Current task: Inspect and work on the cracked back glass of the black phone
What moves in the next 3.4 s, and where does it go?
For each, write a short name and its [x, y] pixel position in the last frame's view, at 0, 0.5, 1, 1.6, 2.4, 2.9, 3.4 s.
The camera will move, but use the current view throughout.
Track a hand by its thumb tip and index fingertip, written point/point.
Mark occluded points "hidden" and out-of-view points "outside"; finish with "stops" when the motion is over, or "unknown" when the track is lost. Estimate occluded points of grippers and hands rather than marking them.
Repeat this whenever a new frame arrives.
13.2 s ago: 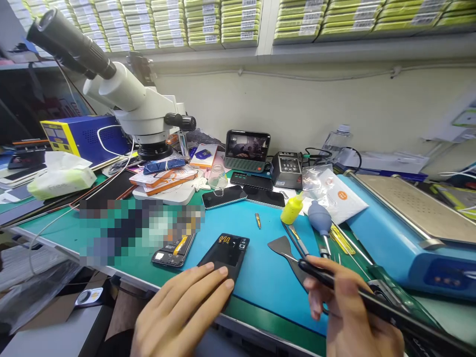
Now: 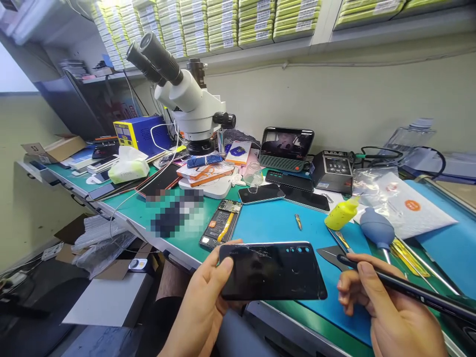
cracked black phone back glass: [271, 271] [265, 269] [279, 280] [275, 276] [280, 274] [284, 259] [283, 266]
black pen-shaped tool with white cable: [405, 288] [417, 292] [430, 299] [432, 305] [438, 307] outside [419, 294]
left hand: [233, 252]/[236, 240] [257, 292]/[249, 242] [261, 290]/[252, 249] [263, 286]/[251, 245] [268, 279]/[260, 241] [273, 259]/[263, 235] [269, 288]/[273, 264]
right hand: [354, 259]/[346, 258] [360, 261]/[349, 259] [363, 262]/[351, 259] [370, 263]/[353, 261] [377, 265]/[356, 262] [402, 271]/[378, 266] [366, 265]/[344, 266]

